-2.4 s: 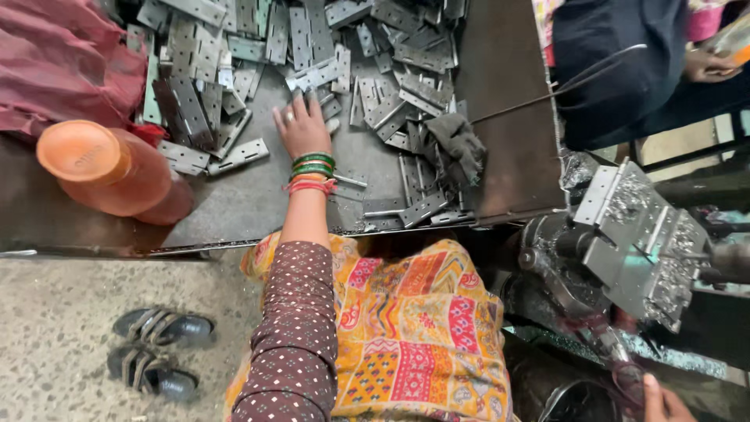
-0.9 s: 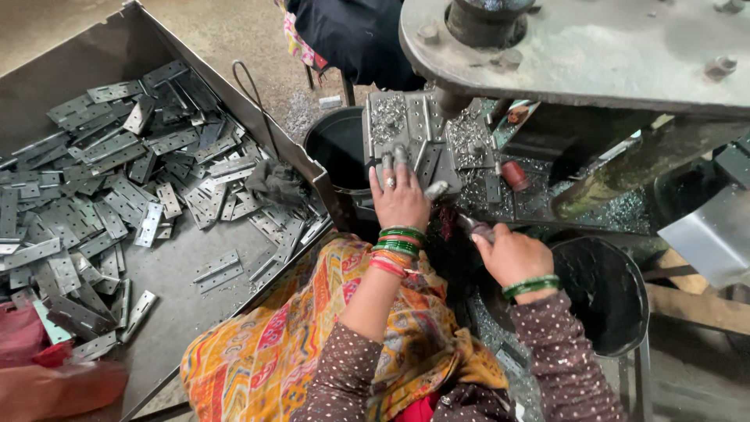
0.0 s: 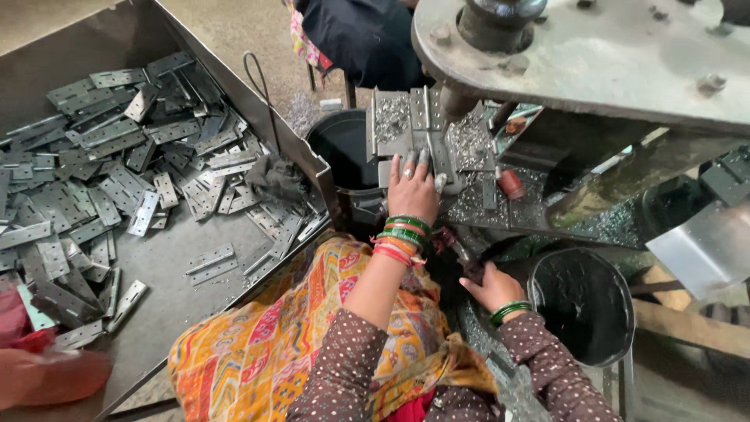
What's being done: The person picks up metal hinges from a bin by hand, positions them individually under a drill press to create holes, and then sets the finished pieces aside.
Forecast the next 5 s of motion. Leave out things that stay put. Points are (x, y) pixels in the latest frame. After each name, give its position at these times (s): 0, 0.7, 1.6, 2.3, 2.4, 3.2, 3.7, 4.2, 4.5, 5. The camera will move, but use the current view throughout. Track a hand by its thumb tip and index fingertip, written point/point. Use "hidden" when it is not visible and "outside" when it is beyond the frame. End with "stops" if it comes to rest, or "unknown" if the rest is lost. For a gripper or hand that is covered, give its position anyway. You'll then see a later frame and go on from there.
steel butt hinge: (431, 152) (434, 144) (433, 130) (430, 131) (429, 134) (414, 165) (421, 177) (433, 166) (429, 159) (430, 158)
left hand: (432, 188)/(427, 176) (430, 180)/(427, 172) (427, 166)/(422, 165) (425, 160)/(423, 161) (430, 168)/(425, 167) (435, 185)/(435, 179) (436, 206)/(427, 188) (433, 197)/(428, 182) (433, 187)/(426, 175) (428, 183)/(422, 171)
right hand: (461, 281)/(483, 268) (468, 271)/(488, 271) (455, 283)/(476, 277) (457, 288)/(471, 282) (466, 276)/(482, 276) stops

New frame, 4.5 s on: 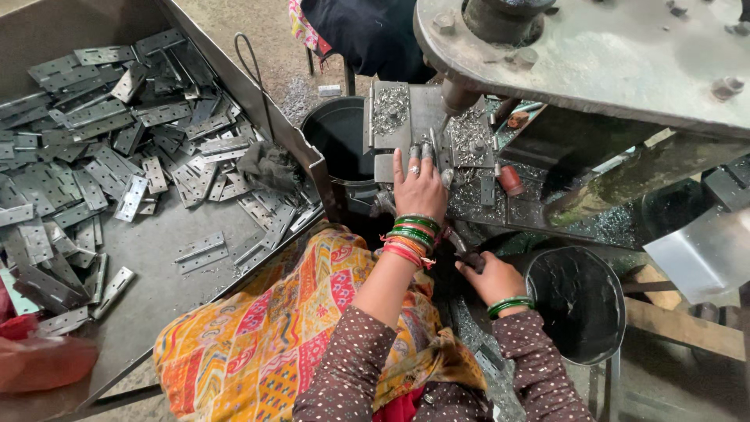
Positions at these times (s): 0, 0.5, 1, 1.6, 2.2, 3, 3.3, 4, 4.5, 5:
drill press feed lever: (465, 253) (465, 251) (462, 260) (464, 263) (468, 260) (495, 258) (501, 254) (501, 259) (468, 250) (462, 242)
steel butt hinge: (432, 150) (433, 150) (432, 143) (435, 139) (435, 125) (420, 119) stops
steel butt hinge: hidden hidden hidden hidden hidden hidden hidden (199, 188) (268, 195) (422, 171)
left hand: (437, 180)/(429, 167) (431, 175)/(425, 163) (431, 175)/(426, 163) (431, 175)/(428, 171) (430, 168)/(428, 163) (322, 219)/(315, 199) (231, 218)/(223, 206) (204, 196)/(206, 186) (247, 215)/(248, 196) (426, 206)/(429, 185)
right hand: (460, 267)/(480, 268) (462, 268)/(482, 266) (454, 274)/(474, 271) (459, 280)/(474, 280) (465, 276)/(482, 275) (488, 268)/(507, 276) (496, 270)/(517, 276) (493, 278)/(509, 289) (459, 263)/(478, 273) (454, 256)/(477, 257)

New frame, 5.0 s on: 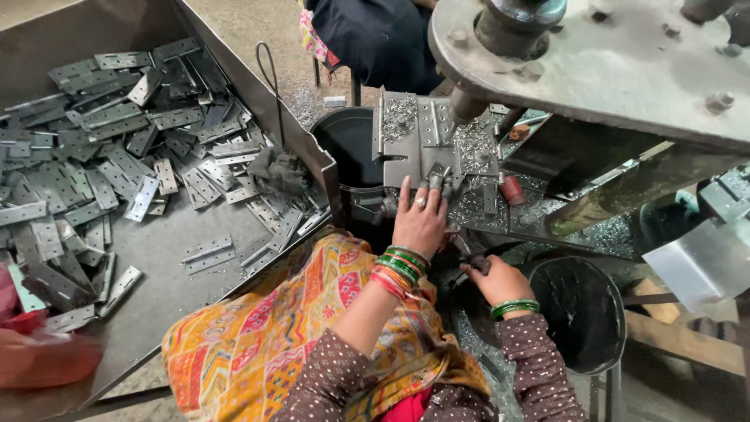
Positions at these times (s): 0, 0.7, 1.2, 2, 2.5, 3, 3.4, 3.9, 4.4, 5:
drill press feed lever: (471, 254) (469, 256) (473, 265) (487, 258) (485, 260) (475, 256) (477, 255) (475, 258) (470, 261) (461, 258)
left hand: (442, 216)/(445, 195) (444, 213)/(439, 211) (409, 280)/(409, 260) (376, 280)/(375, 263) (363, 274)/(361, 256) (374, 273)/(371, 253) (350, 275)/(347, 252) (325, 263)/(315, 244) (335, 267)/(328, 245) (337, 275)/(332, 253)
right hand: (464, 267)/(484, 269) (461, 269)/(484, 272) (466, 277)/(487, 281) (475, 270)/(503, 269) (474, 273)/(500, 271) (464, 269)/(492, 263) (467, 269)/(493, 261) (468, 272)/(491, 272) (464, 274)/(488, 272) (457, 273)/(482, 272)

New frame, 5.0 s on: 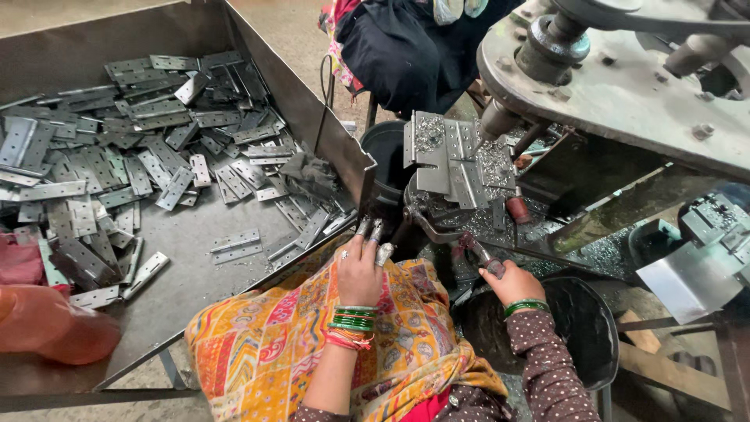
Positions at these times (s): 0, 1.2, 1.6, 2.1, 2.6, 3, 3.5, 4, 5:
drill press feed lever: (485, 258) (483, 259) (478, 269) (479, 258) (472, 243) (468, 250) (469, 249) (472, 242) (486, 259)
steel butt hinge: (461, 141) (461, 141) (471, 113) hidden hidden hidden hidden hidden hidden
steel butt hinge: (468, 184) (468, 173) (474, 151) (473, 141) (461, 131) (453, 131) (454, 120) (464, 178) (459, 164)
left hand: (374, 260)/(371, 239) (477, 194)/(460, 181) (469, 177)/(462, 171) (467, 168)/(462, 165) (453, 149)/(448, 145) (446, 144)/(442, 139) (445, 134)/(445, 129) (450, 196)/(450, 181) (435, 187)/(440, 179)
right hand: (482, 270)/(503, 273) (478, 276)/(500, 271) (475, 278)/(489, 275) (479, 271)/(496, 270) (475, 259)/(490, 261) (474, 260)/(487, 256) (474, 261)/(487, 256) (474, 256)/(490, 257) (483, 272)/(501, 271)

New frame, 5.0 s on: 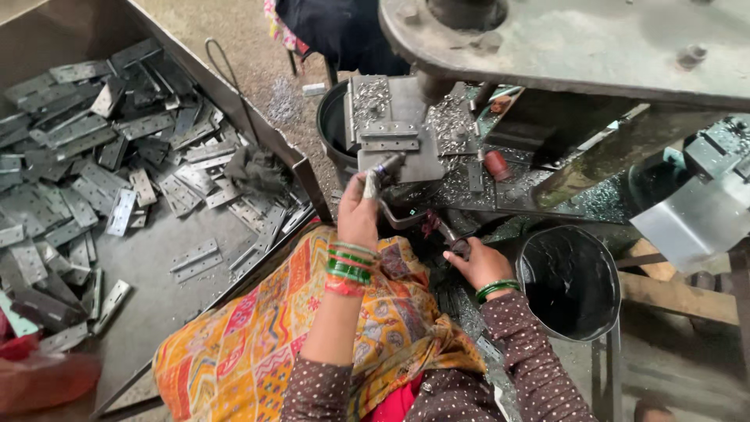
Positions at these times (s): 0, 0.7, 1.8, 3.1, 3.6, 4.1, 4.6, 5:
drill press feed lever: (452, 240) (470, 268) (470, 268) (450, 249) (459, 247) (459, 253) (456, 253) (452, 259)
steel butt hinge: (389, 137) (389, 137) (389, 137) (388, 163) (395, 155) (413, 151) (417, 167) (414, 149)
left hand: (374, 184)/(377, 174) (411, 329)/(418, 303) (437, 393)/(451, 362) (374, 187)/(378, 159) (387, 179)/(381, 156) (416, 181)/(409, 173) (426, 198)/(417, 169) (419, 170)/(412, 157)
right hand: (448, 256)/(469, 251) (448, 295)/(436, 283) (455, 362)/(460, 342) (447, 266)/(466, 249) (451, 264)/(474, 252) (449, 269)/(474, 257) (448, 266)/(474, 255) (446, 275)/(469, 271)

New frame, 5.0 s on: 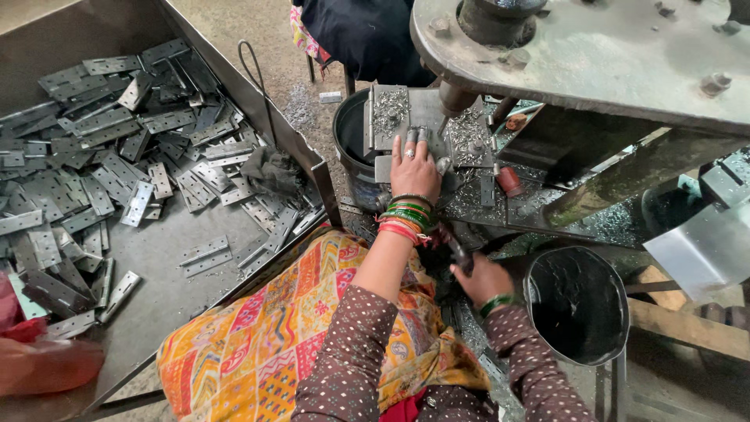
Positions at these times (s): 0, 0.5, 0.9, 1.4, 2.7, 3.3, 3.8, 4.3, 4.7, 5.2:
drill press feed lever: (459, 254) (462, 242) (452, 263) (455, 262) (452, 265) (476, 250) (467, 266) (446, 252) (439, 253) (438, 258)
steel butt hinge: (429, 141) (429, 148) (428, 149) (433, 133) (407, 128) stops
steel butt hinge: (137, 203) (137, 203) (137, 203) (137, 203) (137, 203) (137, 203) (128, 207) (143, 217) (185, 213) (386, 198)
left hand: (433, 162)/(426, 149) (432, 176)/(426, 172) (432, 178)/(424, 176) (429, 172)/(423, 170) (422, 172)/(421, 171) (177, 260)/(157, 253) (142, 230)/(142, 223) (150, 233)/(144, 228) (179, 224)/(164, 221) (371, 207)/(362, 191)
right hand: (453, 270)/(475, 268) (455, 258)/(479, 255) (445, 276)/(466, 266) (451, 271)/(471, 259) (447, 281)/(464, 273) (472, 260)/(491, 251) (469, 280)/(493, 272) (448, 266)/(473, 262) (442, 268)/(465, 267) (436, 270)/(459, 266)

